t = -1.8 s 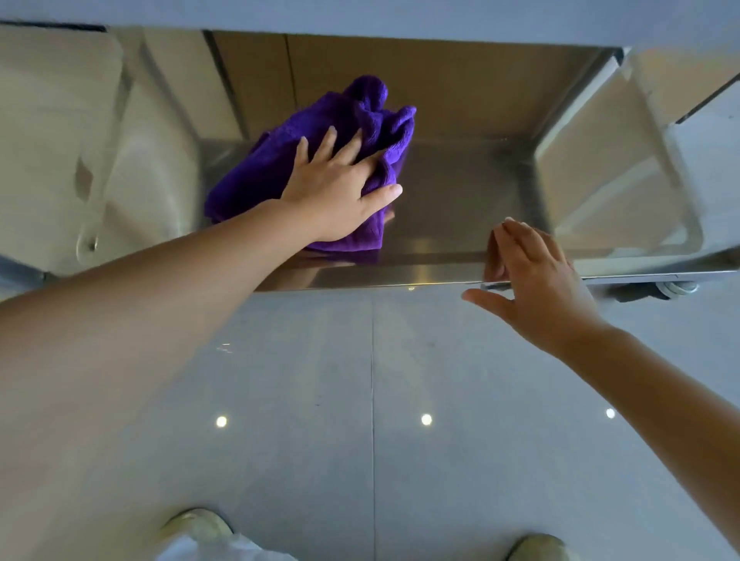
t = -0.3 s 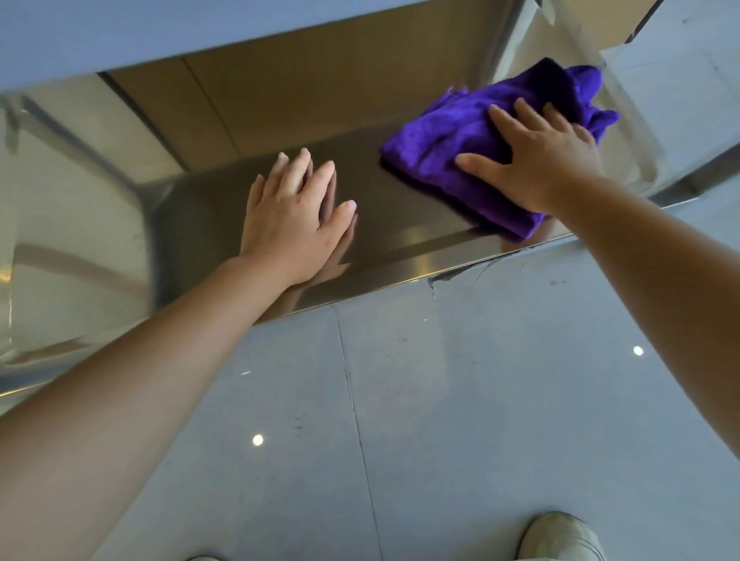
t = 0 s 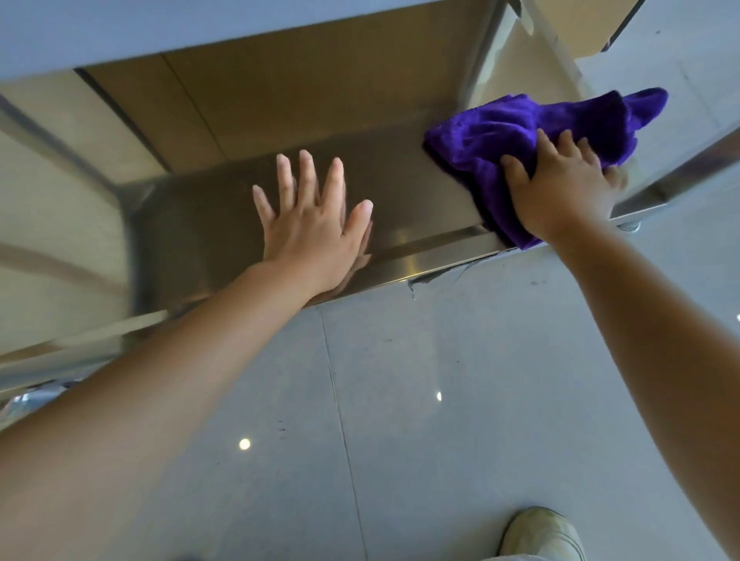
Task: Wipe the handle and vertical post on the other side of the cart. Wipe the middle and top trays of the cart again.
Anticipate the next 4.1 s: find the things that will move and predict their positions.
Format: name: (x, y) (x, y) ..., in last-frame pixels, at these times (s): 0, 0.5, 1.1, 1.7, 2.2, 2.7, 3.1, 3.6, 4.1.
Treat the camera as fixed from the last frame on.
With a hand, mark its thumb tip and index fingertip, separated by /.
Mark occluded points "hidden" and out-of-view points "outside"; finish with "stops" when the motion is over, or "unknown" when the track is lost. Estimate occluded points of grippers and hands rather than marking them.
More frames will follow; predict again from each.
purple towel: (538, 153) (470, 230) (520, 209) (218, 186) (270, 247) (141, 271) hidden hidden hidden
left hand: (363, 196)/(333, 153) (443, 219)/(400, 161) (343, 237)/(325, 183) (206, 287)/(166, 222) (217, 322)/(211, 252) outside unknown
right hand: (507, 154)/(544, 124) (437, 257)/(456, 227) (441, 223)/(486, 181) (172, 231)/(165, 173) (271, 325)/(258, 274) (214, 250)/(133, 247) unknown

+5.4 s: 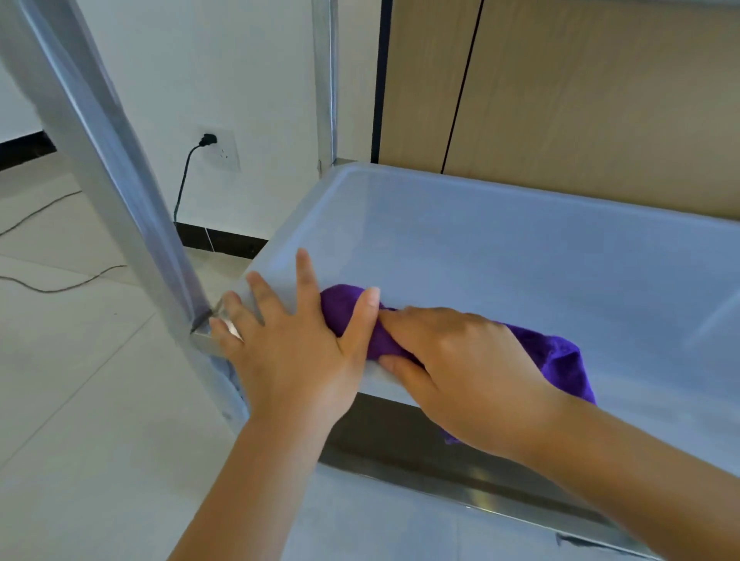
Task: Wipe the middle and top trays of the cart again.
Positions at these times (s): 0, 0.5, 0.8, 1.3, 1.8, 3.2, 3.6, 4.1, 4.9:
purple towel: (457, 347) (501, 296) (545, 342) (588, 306) (689, 434) outside outside outside outside
left hand: (367, 294)/(295, 243) (459, 341)/(415, 311) (482, 341)/(435, 302) (515, 354)/(458, 321) (583, 368)/(479, 313) outside/(684, 349) outside outside outside
right hand: (386, 349)/(388, 349) (454, 269)/(453, 264) (490, 314)/(481, 308) (545, 278)/(538, 265) (639, 401)/(580, 358) outside outside outside outside

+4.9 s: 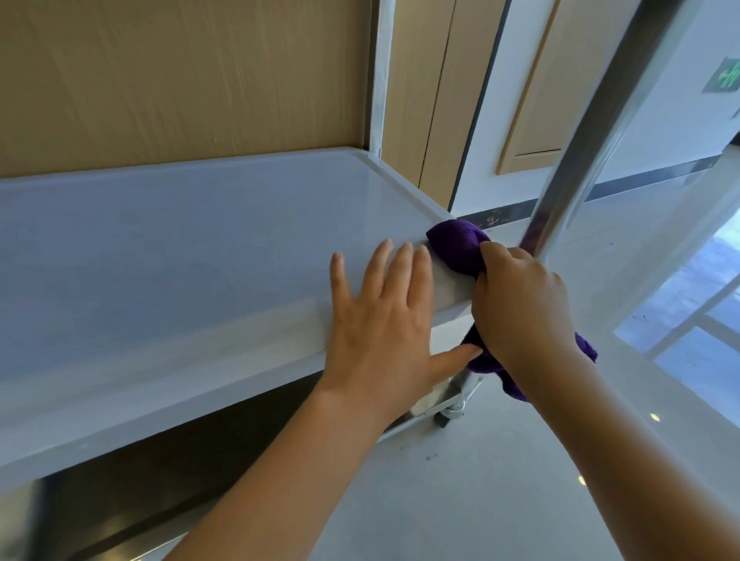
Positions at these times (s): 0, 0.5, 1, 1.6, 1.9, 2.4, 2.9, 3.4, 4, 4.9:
purple towel: (499, 307) (252, 375) outside outside outside (282, 348) hidden hidden hidden hidden
left hand: (473, 339)/(407, 274) (202, 437)/(149, 334) outside outside outside (171, 432)/(128, 309) unknown
right hand: (490, 269)/(483, 258) (196, 351)/(206, 332) outside outside outside (211, 354)/(253, 334) unknown

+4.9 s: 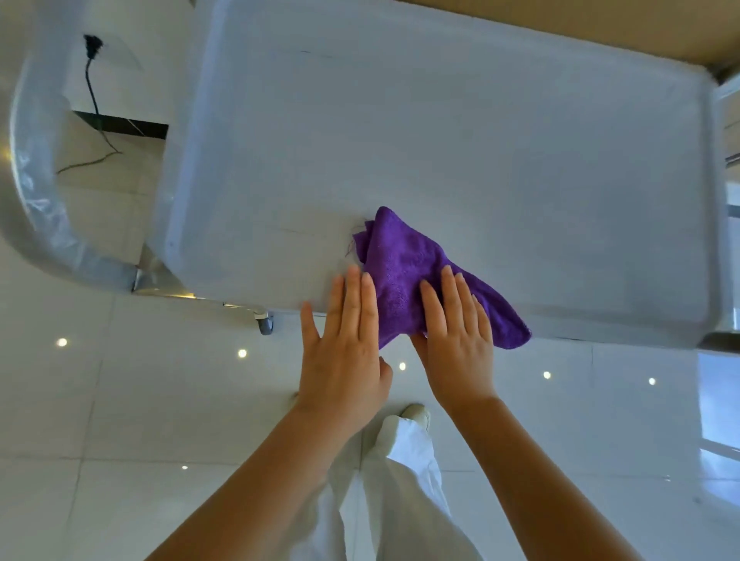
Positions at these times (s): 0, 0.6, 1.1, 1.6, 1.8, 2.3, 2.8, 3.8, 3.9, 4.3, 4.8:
purple towel: (428, 283) (609, 303) (698, 317) (702, 268) (697, 235) (561, 210) (341, 205) (298, 64) (330, 73) (480, 118) (638, 179)
left hand: (373, 369)/(360, 282) (566, 351)/(572, 283) (664, 349)/(661, 297) (689, 242)/(690, 191) (678, 210)/(689, 159) (522, 180)/(520, 127) (282, 205)/(263, 158) (260, 57)/(237, 6) (294, 61)/(278, 12) (455, 112)/(448, 72) (627, 169)/(624, 131)
right hand: (409, 322)/(428, 282) (587, 337)/(606, 303) (698, 331)/(688, 306) (694, 231)/(716, 209) (691, 198)/(712, 177) (535, 167)/(556, 140) (284, 177)/(293, 139) (266, 39)/(266, 3) (301, 49)/(303, 11) (462, 109)/(465, 70) (628, 169)/(638, 132)

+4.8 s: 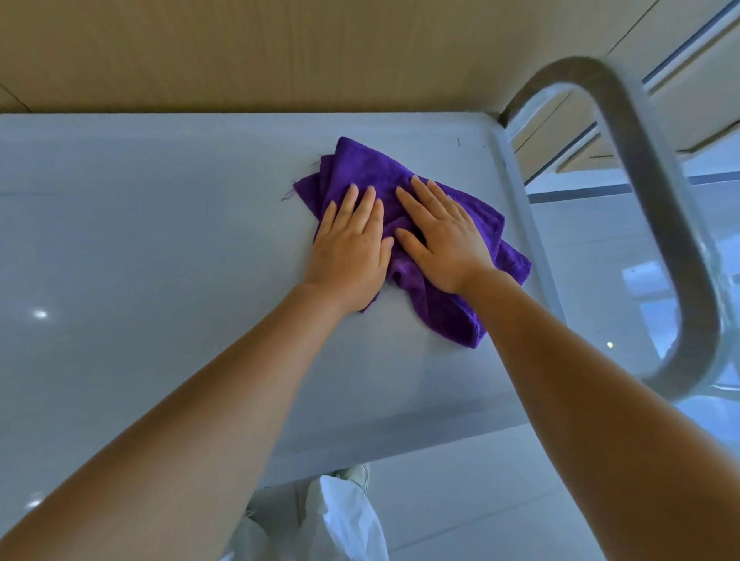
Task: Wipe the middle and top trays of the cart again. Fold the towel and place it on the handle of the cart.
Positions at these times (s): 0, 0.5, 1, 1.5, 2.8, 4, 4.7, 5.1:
purple towel: (410, 234) (473, 211) (517, 279) (416, 393) outside hidden hidden hidden
left hand: (389, 230)/(378, 189) (439, 244)/(413, 208) (452, 280)/(413, 251) (443, 277)/(418, 248) outside unknown
right hand: (396, 226)/(398, 184) (425, 181)/(434, 161) (466, 273)/(483, 233) (362, 397)/(368, 366) outside unknown

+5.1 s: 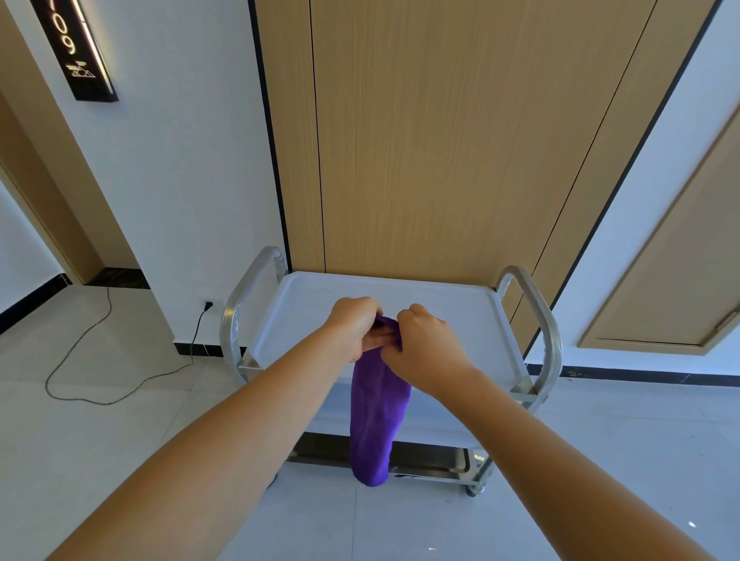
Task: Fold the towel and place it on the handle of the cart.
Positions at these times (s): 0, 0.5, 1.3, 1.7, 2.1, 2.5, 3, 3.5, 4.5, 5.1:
purple towel: (379, 399) (418, 422) (367, 368) (379, 393) (374, 369) (370, 349) (378, 327) (387, 378) (390, 349) (378, 331)
left hand: (377, 319)/(383, 315) (359, 355)/(354, 364) (372, 278)/(376, 296) (333, 287)/(338, 294) (317, 305)/(315, 311) (322, 284)/(336, 290) (377, 265)/(380, 274) (328, 292)/(349, 343) (353, 337)/(357, 318) (341, 302)/(332, 308)
right hand: (388, 334)/(402, 340) (426, 326)/(449, 346) (383, 365)/(383, 348) (395, 371)/(425, 377) (424, 341)/(444, 346) (429, 294)/(424, 280) (453, 256)/(407, 272) (399, 327)/(374, 329) (423, 337)/(436, 321) (434, 304)/(435, 305)

